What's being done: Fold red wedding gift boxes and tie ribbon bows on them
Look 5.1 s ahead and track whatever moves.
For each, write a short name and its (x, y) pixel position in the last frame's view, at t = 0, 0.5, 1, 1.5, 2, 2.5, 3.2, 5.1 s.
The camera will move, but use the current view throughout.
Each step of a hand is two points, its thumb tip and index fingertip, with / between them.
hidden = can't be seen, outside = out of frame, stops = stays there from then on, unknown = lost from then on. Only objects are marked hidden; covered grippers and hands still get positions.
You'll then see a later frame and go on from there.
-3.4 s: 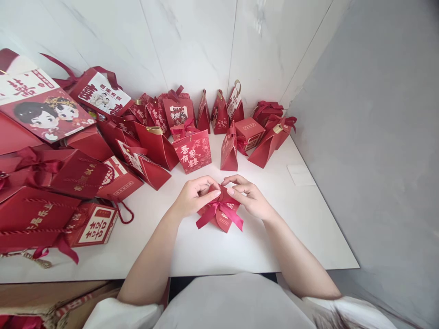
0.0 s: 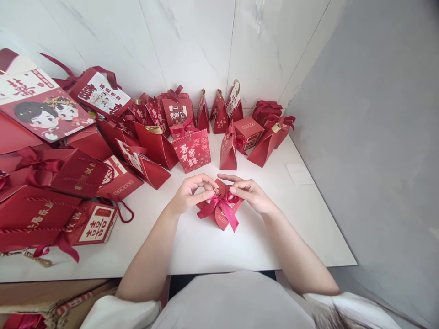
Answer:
red gift box with ribbon bow and double-happiness label: (221, 205) (221, 203) (222, 204) (223, 207) (222, 210) (221, 209) (224, 207) (225, 194)
left hand: (214, 193)/(215, 189) (216, 187)/(215, 183) (224, 201)/(220, 185) (210, 198)/(222, 184) (210, 196)/(220, 182) (211, 191)/(219, 183) (215, 194)/(228, 185) (212, 176)/(218, 172)
right hand: (230, 188)/(230, 199) (231, 184)/(224, 195) (240, 176)/(237, 197) (235, 191)/(240, 195) (239, 214)/(224, 191) (237, 207)/(224, 198) (239, 191)/(231, 190) (238, 182)/(235, 171)

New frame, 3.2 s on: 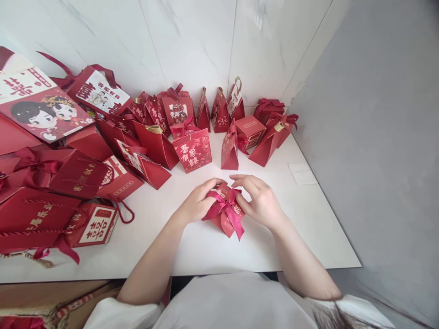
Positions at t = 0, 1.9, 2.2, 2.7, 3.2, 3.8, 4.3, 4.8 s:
red gift box with ribbon bow and double-happiness label: (226, 208) (226, 195) (224, 182) (226, 184) (228, 189) stops
left hand: (216, 194)/(230, 186) (213, 177)/(219, 172) (208, 175)/(209, 165) (213, 178)/(212, 164) (214, 177)/(217, 164) (210, 175)/(215, 162) (215, 177)/(218, 166) (217, 179)/(212, 163)
right hand: (241, 192)/(233, 191) (240, 183)/(237, 171) (237, 182)/(238, 164) (243, 179)/(243, 162) (242, 178)/(239, 165) (244, 178)/(240, 166) (246, 177)/(239, 166) (231, 183)/(234, 167)

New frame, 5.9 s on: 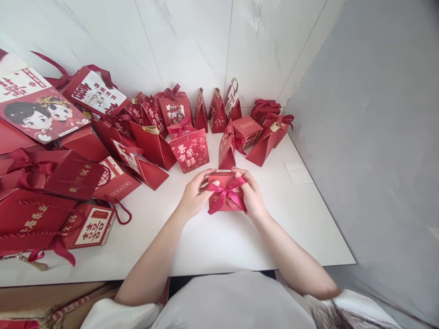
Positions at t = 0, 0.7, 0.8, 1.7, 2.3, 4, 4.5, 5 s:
red gift box with ribbon bow and double-happiness label: (226, 192) (223, 191) (223, 190) (212, 179) (215, 176) hidden (228, 168) (210, 168)
red triangular gift box with floral print: (191, 151) (191, 151) (191, 151) (191, 151) (191, 151) (198, 154) (206, 134) (206, 134)
left hand: (219, 182)/(218, 171) (216, 214)/(206, 162) (216, 210)/(205, 161) unknown
right hand: (238, 173)/(232, 172) (234, 187)/(230, 171) (236, 189)/(231, 168) (230, 177)/(225, 163) (232, 173)/(225, 163) unknown

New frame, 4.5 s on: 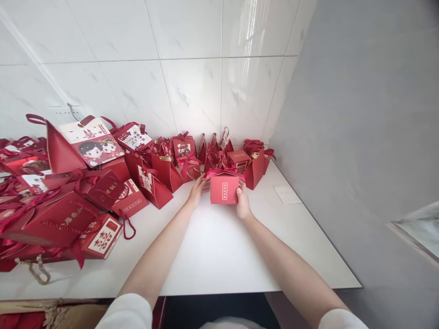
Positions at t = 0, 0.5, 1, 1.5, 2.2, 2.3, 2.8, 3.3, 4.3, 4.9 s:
red gift box with ribbon bow and double-happiness label: (224, 187) (210, 187) (203, 180) (214, 184) (210, 184) (208, 184) (209, 184) (209, 185) (212, 183) (203, 184)
red triangular gift box: (223, 161) (223, 161) (219, 163) (214, 165) stops
left hand: (207, 180)/(207, 173) (201, 190)/(200, 180) (192, 183)/(194, 176) (201, 184)/(206, 178) (200, 189)/(202, 180) (197, 187)/(201, 180) (196, 186)/(200, 179) (196, 187)/(202, 181) (202, 190)/(202, 182) (191, 184)/(205, 187)
right hand: (239, 188)/(235, 180) (231, 184)/(227, 176) unknown

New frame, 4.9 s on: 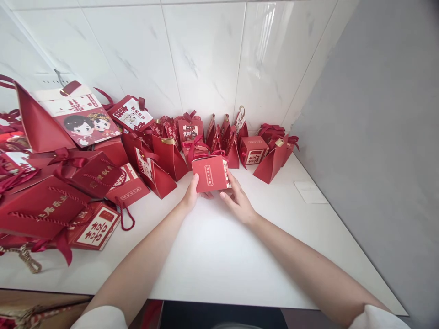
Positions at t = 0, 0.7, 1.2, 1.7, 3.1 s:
red gift box with ribbon bow and double-happiness label: (211, 173) (216, 179) (224, 182) stops
left hand: (196, 172)/(212, 176) (201, 176)/(227, 192) (207, 178)/(231, 201) (208, 180)/(231, 196) (193, 179)/(207, 186)
right hand: (222, 194)/(228, 170) (227, 191)/(237, 168) (236, 185)/(238, 169) (234, 186)/(239, 169) (257, 175)/(253, 171)

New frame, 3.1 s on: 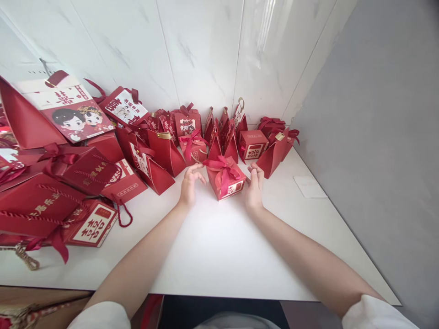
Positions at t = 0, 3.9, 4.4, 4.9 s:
red gift box with ribbon bow and double-happiness label: (225, 177) outside outside outside
left hand: (190, 175)/(204, 182) outside unknown
right hand: (256, 170)/(252, 166) (239, 197)/(241, 188) stops

